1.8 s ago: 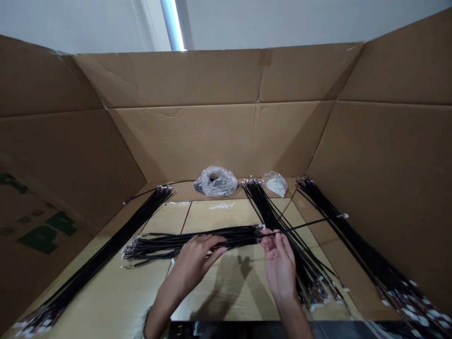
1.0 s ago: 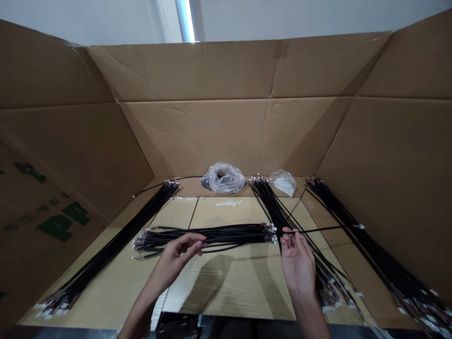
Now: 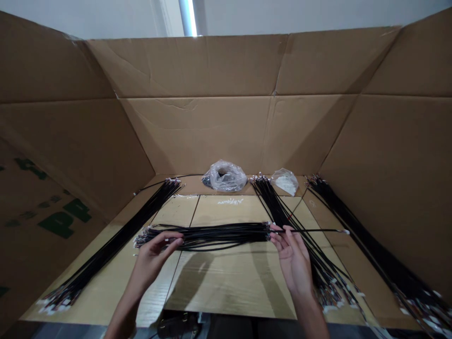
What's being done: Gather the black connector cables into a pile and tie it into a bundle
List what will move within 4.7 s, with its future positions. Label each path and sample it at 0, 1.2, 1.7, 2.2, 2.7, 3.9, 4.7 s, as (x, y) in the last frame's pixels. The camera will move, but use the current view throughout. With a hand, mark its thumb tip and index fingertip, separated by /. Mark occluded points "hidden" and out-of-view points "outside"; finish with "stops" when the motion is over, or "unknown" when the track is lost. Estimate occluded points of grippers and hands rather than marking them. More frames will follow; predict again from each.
black cable with white connectors: (254, 233) (206, 238) hidden hidden hidden hidden hidden
black cable with white connectors: hidden hidden hidden (298, 239) (310, 230) (218, 221) (298, 235)
left hand: (183, 240)/(180, 239) (142, 242)/(139, 244) (139, 240)/(139, 242) (133, 242)/(135, 241) (123, 249)/(125, 246) (205, 211)/(205, 201) (233, 251)/(242, 243)
right hand: (287, 231)/(285, 229) (275, 231)/(275, 242) (286, 232)/(284, 238) (295, 241)/(294, 241) (310, 229)/(308, 230) (268, 249)/(263, 251) (292, 225)/(278, 229)

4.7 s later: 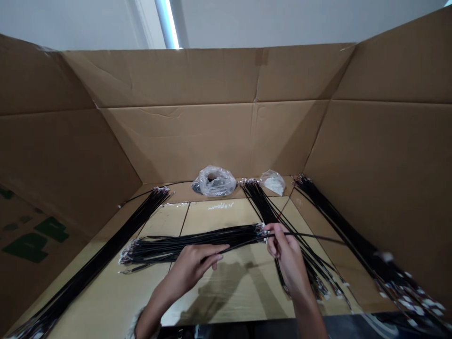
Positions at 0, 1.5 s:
black cable with white connectors: (282, 234) (202, 240)
left hand: (222, 256)/(231, 247) (131, 248)/(122, 251)
right hand: (276, 224)/(265, 229) (263, 229)/(263, 235)

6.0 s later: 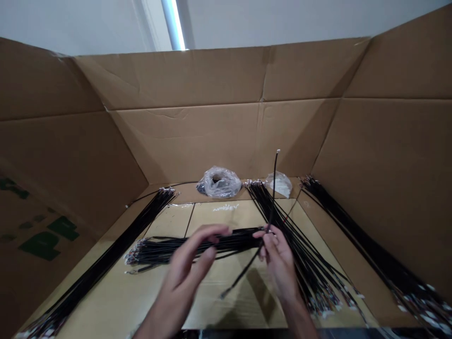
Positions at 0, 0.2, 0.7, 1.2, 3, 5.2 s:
black cable with white connectors: (267, 231) (247, 228) (249, 244) (249, 247) (205, 240) hidden
right hand: (265, 233)/(264, 226) (235, 245)/(232, 240) (270, 243)/(264, 238) (325, 235)/(317, 236) unknown

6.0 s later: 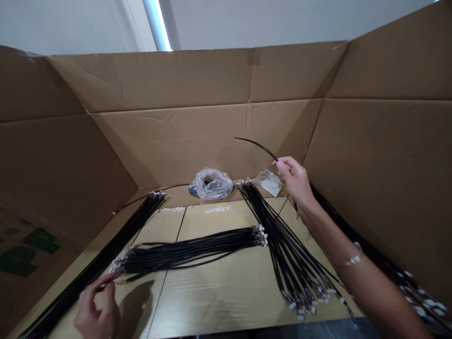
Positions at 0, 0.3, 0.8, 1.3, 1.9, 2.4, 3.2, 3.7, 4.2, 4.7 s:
black cable with white connectors: (280, 164) (211, 244) (229, 219) (224, 254) (214, 254) (215, 251) (219, 250) (215, 251) (194, 244) (192, 241)
left hand: (113, 277)/(116, 276) (152, 226)/(179, 209) (214, 239)/(224, 214) (191, 281)/(199, 271) (138, 287)/(148, 275) (137, 279)/(150, 266) (141, 275)/(148, 264) (130, 276)/(134, 268) (120, 258)/(119, 257) (121, 255)/(122, 254)
right hand: (276, 161)/(272, 167) (243, 255)/(232, 255) (254, 233)/(245, 214) (292, 218)/(276, 225) (291, 228)/(288, 227) (290, 227)/(286, 227) (294, 228)/(290, 229) (287, 228)/(284, 228) (257, 228)/(263, 229) (255, 228)/(258, 229)

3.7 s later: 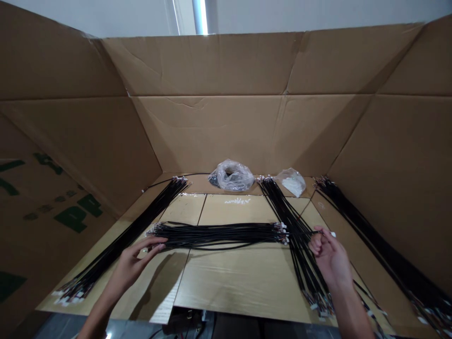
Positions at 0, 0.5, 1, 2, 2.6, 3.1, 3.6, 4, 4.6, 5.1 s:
black cable with white connectors: (242, 239) (219, 230) (215, 227) hidden hidden hidden hidden hidden hidden hidden
black cable with white connectors: hidden hidden hidden (293, 225) (297, 217) (259, 202) (288, 224) (317, 225) (307, 221) (245, 224)
left hand: (165, 248)/(166, 242) (154, 231)/(151, 230) (154, 228)/(152, 228) unknown
right hand: (321, 229)/(314, 229) (283, 225)/(287, 227) (280, 225)/(281, 226) (291, 225)/(291, 228) (309, 230)/(298, 220) (278, 222)/(267, 216) (311, 200)/(296, 197) (363, 208)/(354, 217) (353, 214)/(346, 223) (325, 222)/(322, 225)

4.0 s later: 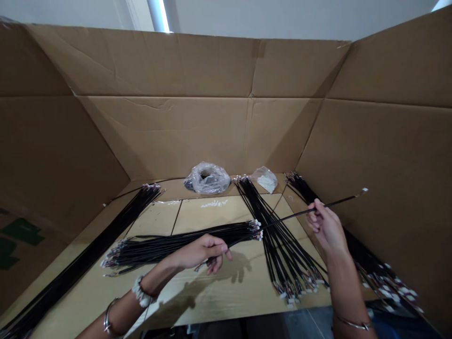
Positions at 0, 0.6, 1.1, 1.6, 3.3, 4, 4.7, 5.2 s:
black cable with white connectors: (279, 220) (272, 218) (214, 228) (184, 237) hidden hidden hidden hidden
black cable with white connectors: hidden hidden hidden hidden (274, 226) (290, 211) (280, 194) (230, 221)
left hand: (230, 247)/(228, 262) (204, 239)/(207, 237) (138, 244)/(137, 242) (111, 251)/(107, 251) (103, 266)/(104, 266) (99, 269)/(102, 265) (97, 267)/(99, 267) (160, 228)/(168, 211)
right hand: (314, 200)/(310, 208) (308, 206)/(305, 214) (287, 216)/(287, 218) (258, 223)/(260, 228) (271, 228)/(273, 229) (284, 208)/(284, 207) (274, 192)/(269, 191) (244, 236)/(234, 226)

